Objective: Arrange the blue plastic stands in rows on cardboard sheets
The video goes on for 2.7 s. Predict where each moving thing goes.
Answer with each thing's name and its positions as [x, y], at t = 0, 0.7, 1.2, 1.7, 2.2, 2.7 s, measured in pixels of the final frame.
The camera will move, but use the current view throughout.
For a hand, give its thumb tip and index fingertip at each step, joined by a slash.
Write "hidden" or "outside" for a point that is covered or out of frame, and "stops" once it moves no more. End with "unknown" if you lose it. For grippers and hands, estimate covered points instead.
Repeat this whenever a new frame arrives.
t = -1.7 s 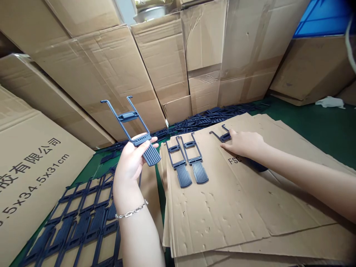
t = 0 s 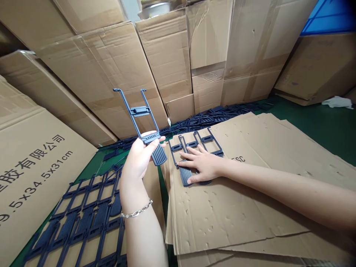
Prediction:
blue plastic stand: [146, 130] [160, 130] [185, 140] [233, 129] [246, 152] [237, 153]
left hand: [160, 139]/[157, 133] [172, 141]/[170, 136] [194, 159]/[194, 152] [163, 146]/[162, 148] [163, 150]/[160, 149] [162, 150]/[159, 149]
right hand: [187, 184]/[176, 163] [184, 158]/[179, 154] [193, 152]/[189, 156] [230, 132]/[224, 129] [236, 154]/[234, 148] [228, 152]/[221, 148]

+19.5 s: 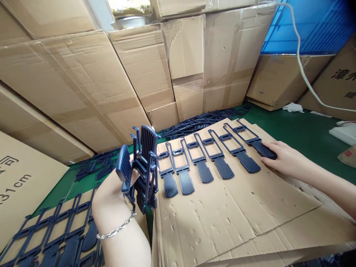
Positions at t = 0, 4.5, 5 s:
bunch of blue plastic stands: [142, 169] [104, 174] [152, 191]
left hand: [146, 160]/[154, 155] [147, 162]/[156, 147] [160, 184]/[168, 177]

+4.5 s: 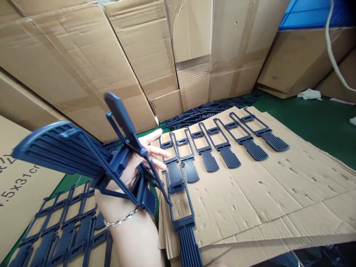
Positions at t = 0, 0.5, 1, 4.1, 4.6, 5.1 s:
bunch of blue plastic stands: [106, 159] [156, 177] [105, 178] [114, 154] [132, 152] [157, 166]
blue plastic stand: hidden [172, 165] [204, 178] hidden [215, 211] [211, 213]
left hand: [150, 148]/[159, 134] [164, 171]/[172, 164] [149, 154]/[155, 136] [142, 138]/[148, 126] [153, 139]/[157, 125] [166, 155]/[172, 146]

